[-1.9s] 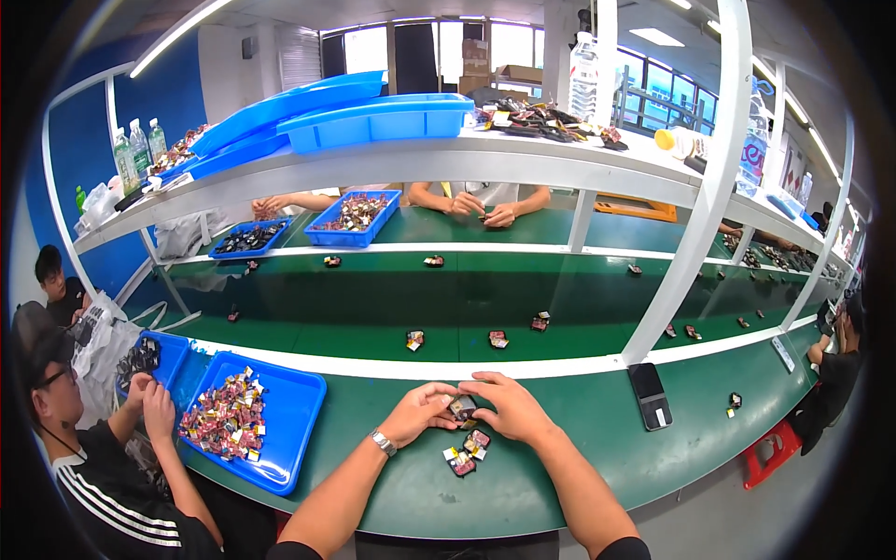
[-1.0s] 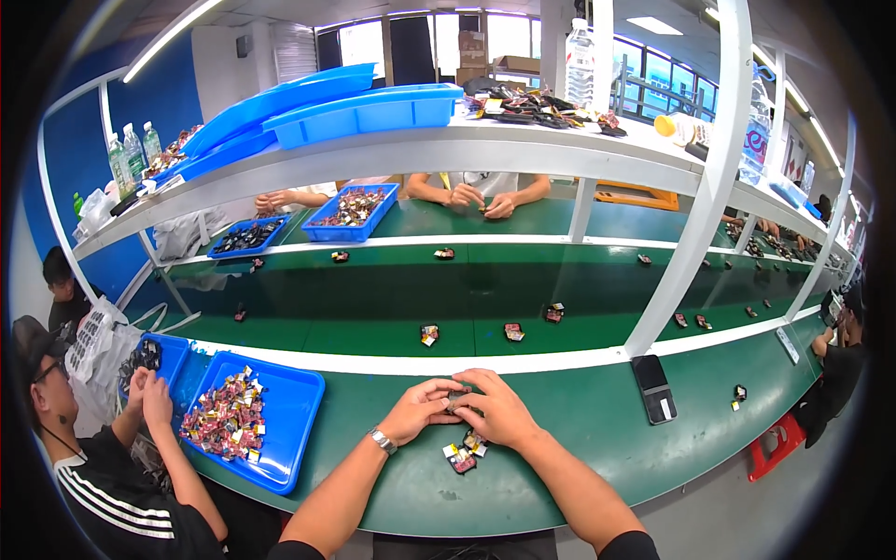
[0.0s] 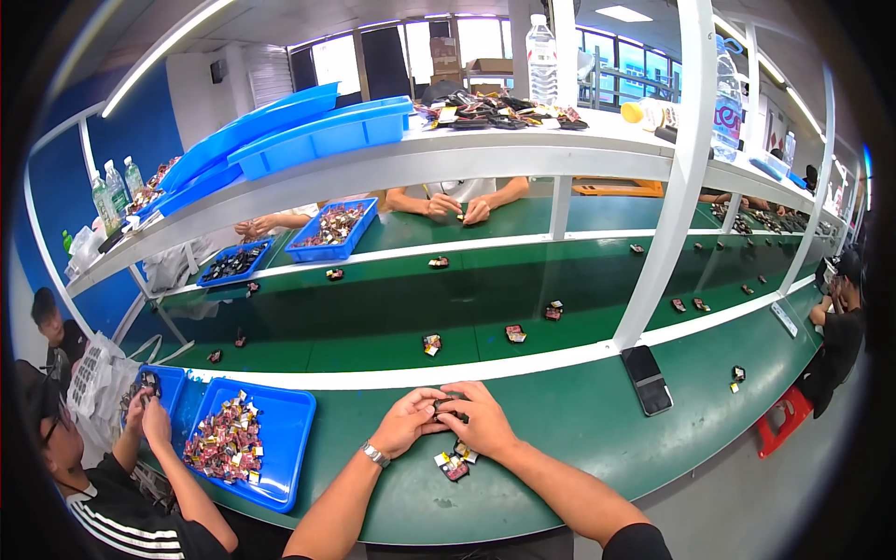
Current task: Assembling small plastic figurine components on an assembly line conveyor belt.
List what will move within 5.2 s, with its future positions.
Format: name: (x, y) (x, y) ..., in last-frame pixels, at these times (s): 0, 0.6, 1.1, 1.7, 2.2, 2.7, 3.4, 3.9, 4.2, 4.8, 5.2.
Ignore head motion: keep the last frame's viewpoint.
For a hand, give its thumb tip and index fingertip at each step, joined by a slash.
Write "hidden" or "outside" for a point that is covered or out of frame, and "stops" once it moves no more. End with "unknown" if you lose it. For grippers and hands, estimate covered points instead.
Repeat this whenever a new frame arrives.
small black and pink plastic component: (444, 409) (441, 403) (443, 403) (432, 406) (438, 406) (461, 399) hidden hidden hidden (652, 311) (652, 311)
small black and pink plastic component: (553, 311) (553, 311) (553, 311) (553, 311) (553, 311) (553, 311) (553, 311) (553, 311) (610, 260) (554, 416) (430, 415)
left hand: (433, 407)/(444, 397) (430, 405)/(438, 395) (429, 402)/(434, 390) (429, 402)/(437, 391) (430, 402)/(436, 391) (423, 400)/(430, 387) (431, 405)/(441, 393) (426, 409)/(436, 397) (428, 406)/(439, 395) (445, 413)/(457, 410) (432, 398)/(446, 393)
right hand: (445, 416)/(443, 409) (443, 416)/(436, 405) (443, 411)/(437, 400) (443, 410)/(440, 402) (443, 409)/(442, 400) (433, 416)/(436, 393) (644, 317)/(647, 311) (603, 313)/(611, 286) (613, 314)/(621, 289) (558, 436)/(559, 392) (455, 417)/(442, 375)

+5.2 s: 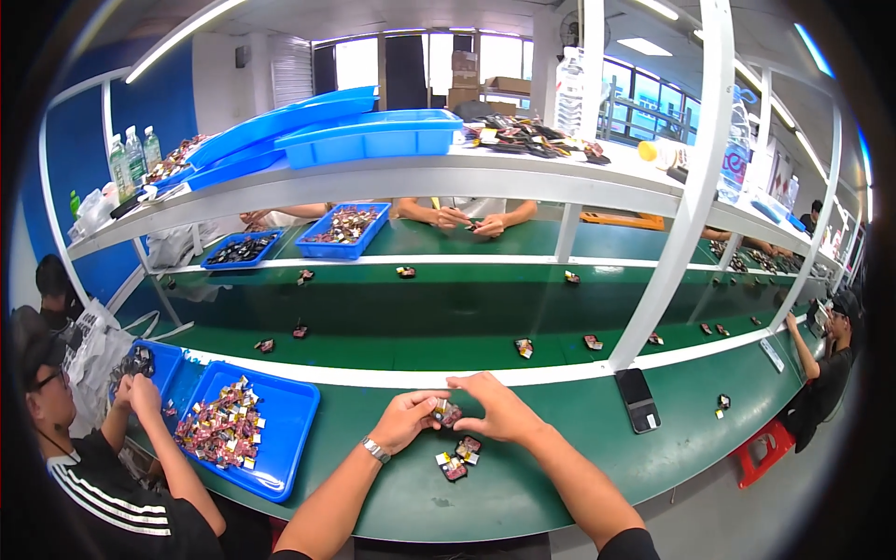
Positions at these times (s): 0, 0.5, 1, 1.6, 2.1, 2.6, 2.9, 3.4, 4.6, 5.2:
small black and pink plastic component: (447, 413) (443, 395) (443, 401) stops
left hand: (436, 401)/(449, 398) (428, 400)/(436, 386) (435, 410)/(442, 390) (437, 416)/(446, 393) (434, 408)/(443, 398) (433, 408)/(440, 397) (432, 408)/(441, 398) (432, 407)/(436, 397) stops
right hand: (459, 421)/(450, 380) (455, 397)/(456, 387) (448, 407)/(443, 397) (450, 418)/(450, 412) (446, 419)/(446, 413) stops

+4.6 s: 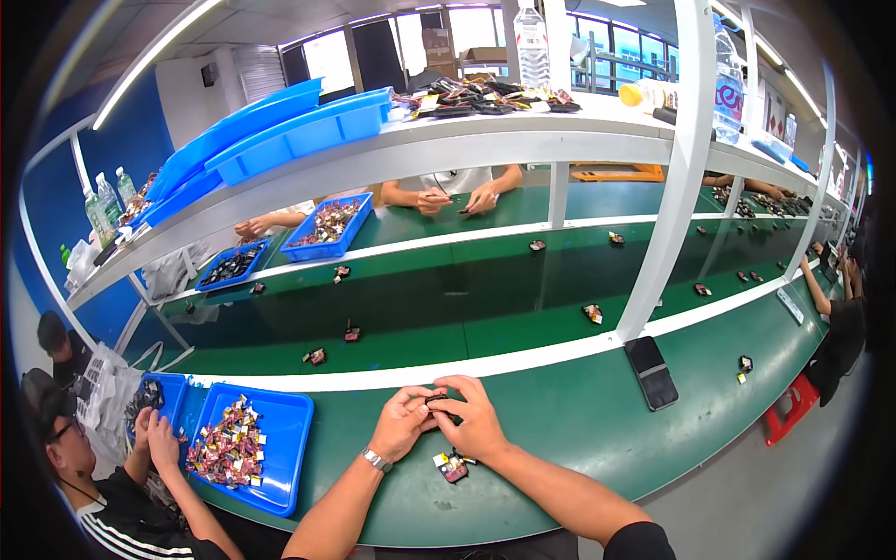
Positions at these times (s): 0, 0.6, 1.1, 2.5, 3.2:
small black and pink plastic component: (435, 403) (435, 403) (432, 399) (470, 358) (553, 310)
left hand: (426, 406)/(429, 394) (424, 407)/(427, 394) (424, 402)/(424, 388) (417, 395)/(419, 371) (435, 410)/(443, 397)
right hand: (440, 413)/(435, 405) (440, 414)/(438, 405) (438, 410)/(433, 400) (469, 356)/(468, 345) (656, 303)/(667, 294)

